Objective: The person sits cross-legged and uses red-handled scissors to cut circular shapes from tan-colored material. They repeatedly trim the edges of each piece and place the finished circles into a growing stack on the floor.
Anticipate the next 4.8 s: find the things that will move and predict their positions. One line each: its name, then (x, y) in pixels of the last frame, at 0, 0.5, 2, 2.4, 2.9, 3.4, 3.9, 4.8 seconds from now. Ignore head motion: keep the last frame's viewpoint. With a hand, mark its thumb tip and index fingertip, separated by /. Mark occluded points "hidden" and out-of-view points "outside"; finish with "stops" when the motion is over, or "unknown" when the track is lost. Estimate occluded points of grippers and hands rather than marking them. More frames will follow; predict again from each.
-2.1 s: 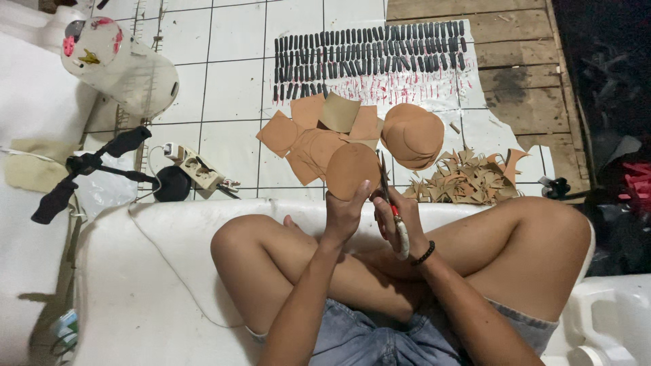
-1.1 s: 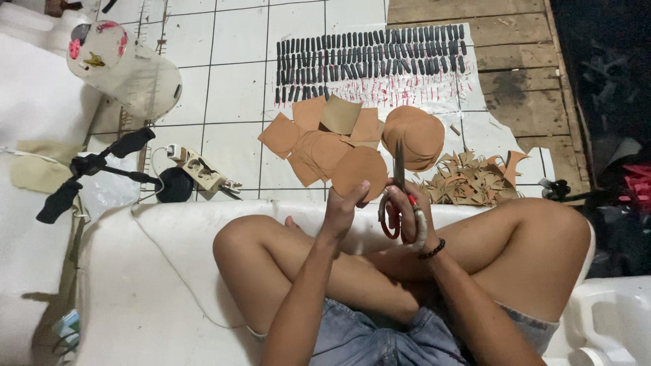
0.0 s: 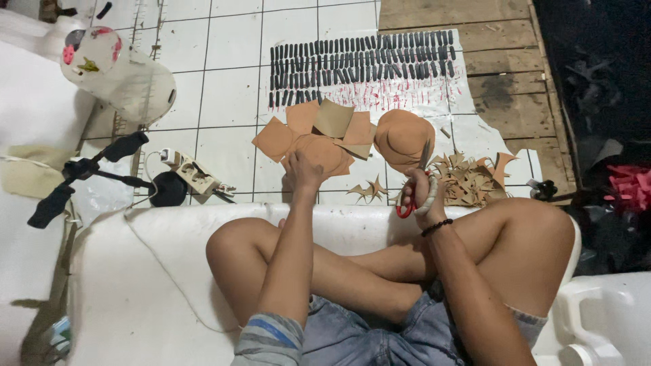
red-handled scissors: (419, 184) (415, 184) (380, 209) (383, 208) (381, 211) stops
tan sheet with traced circle: (320, 155) (322, 156) (346, 178) (346, 180) (341, 180) (333, 181) (334, 173) (336, 174)
left hand: (320, 167)/(300, 153) (313, 162)/(303, 150) (333, 177)/(327, 177) (335, 180)/(329, 181) (329, 179)/(324, 179) (326, 177)/(318, 169) (338, 179)/(323, 164) (341, 177)/(337, 177)
right hand: (405, 170)/(405, 182) (399, 172)/(403, 185) (363, 209)/(367, 217) (367, 208)/(373, 213) (369, 208)/(373, 212) (369, 212)/(368, 213) (363, 209)/(361, 210) (366, 208)/(363, 209)

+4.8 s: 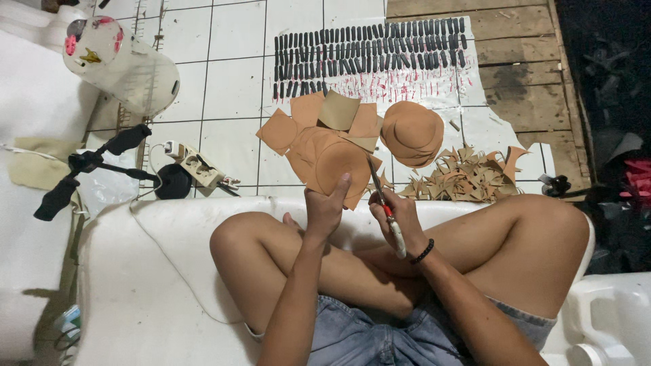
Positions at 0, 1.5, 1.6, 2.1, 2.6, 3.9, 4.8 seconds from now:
tan sheet with traced circle: (342, 170) (353, 158) (357, 157) (352, 167) (351, 168) (336, 165) (340, 168)
left hand: (346, 171)/(342, 171) (328, 183)/(337, 168) (360, 198)/(358, 173) (368, 184)/(367, 189) (369, 185)/(367, 180) (355, 174)/(350, 171) (358, 181)/(358, 196)

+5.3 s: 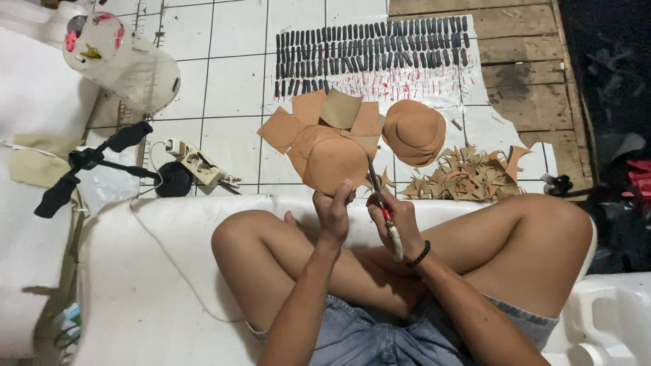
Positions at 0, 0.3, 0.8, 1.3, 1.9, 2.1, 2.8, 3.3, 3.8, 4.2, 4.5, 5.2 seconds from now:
left hand: (351, 181)/(352, 191) (353, 170)/(353, 176) (365, 184)/(354, 170) (361, 181)/(361, 187) (351, 177)/(353, 184) (352, 176)/(348, 175) (358, 181)/(346, 164) (352, 177)/(346, 164) (363, 181)/(357, 173) (364, 182)/(358, 181) (364, 183)/(359, 181) (358, 177)/(350, 175)

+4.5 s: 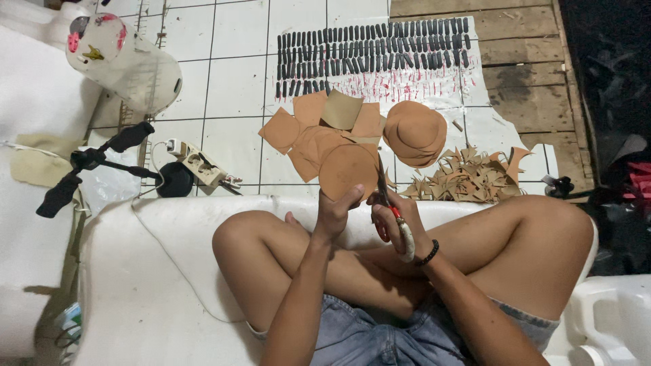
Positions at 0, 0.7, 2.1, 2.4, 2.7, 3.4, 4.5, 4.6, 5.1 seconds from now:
left hand: (364, 184)/(360, 183) (358, 178)/(351, 176) (361, 177)/(359, 172) (358, 177)/(356, 173) (356, 178)/(353, 175) (365, 180)/(359, 171) (355, 174)/(347, 165) (357, 175)/(351, 167) (364, 180)/(355, 167)

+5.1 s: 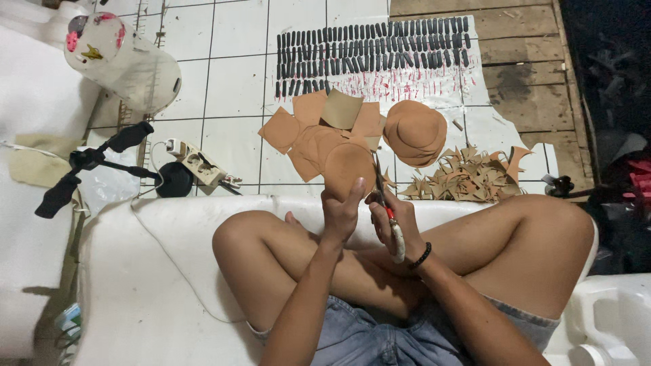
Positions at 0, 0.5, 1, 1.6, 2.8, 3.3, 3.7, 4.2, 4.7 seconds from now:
tan sheet with traced circle: (349, 172) (344, 170) (339, 168) (343, 170) (338, 162) (344, 172) (343, 171) (338, 168) (344, 174)
left hand: (364, 180)/(355, 167) (355, 181)/(348, 166) (353, 178)/(342, 165) (358, 179)/(352, 173) (347, 172)/(339, 162) (367, 182)/(354, 168) (360, 180)/(349, 165) (357, 176)/(351, 171) (366, 183)/(348, 165)

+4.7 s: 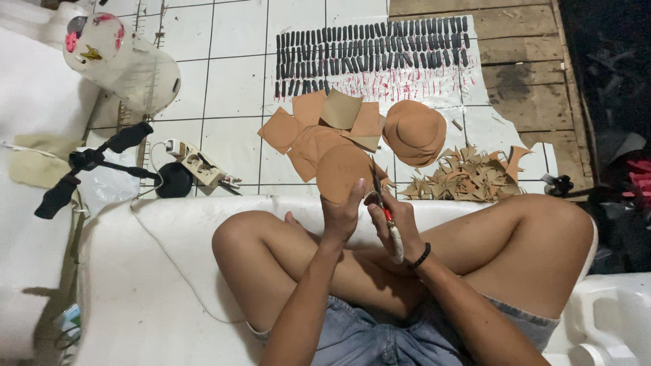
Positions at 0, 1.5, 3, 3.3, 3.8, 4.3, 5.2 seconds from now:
red-handled scissors: (384, 208) (387, 207) (435, 167) (447, 176) (442, 178) (449, 174) (415, 181)
tan sheet with traced circle: (344, 174) (346, 173) (413, 129) stops
tan square sheet: hidden hidden (329, 150) (329, 150) (329, 150) (329, 150) (372, 157)
left hand: (366, 183)/(348, 165) (361, 182)/(355, 173) (353, 169)/(342, 145) (356, 176)/(350, 158) (379, 184)/(380, 178) (368, 167)/(379, 149) (370, 173)/(361, 157)
right hand: (372, 203)/(366, 205) (375, 202)/(370, 205) (430, 148)/(425, 161) (442, 159)/(439, 171) (436, 158)/(434, 171) (446, 156)/(445, 155) (410, 160)/(395, 166)

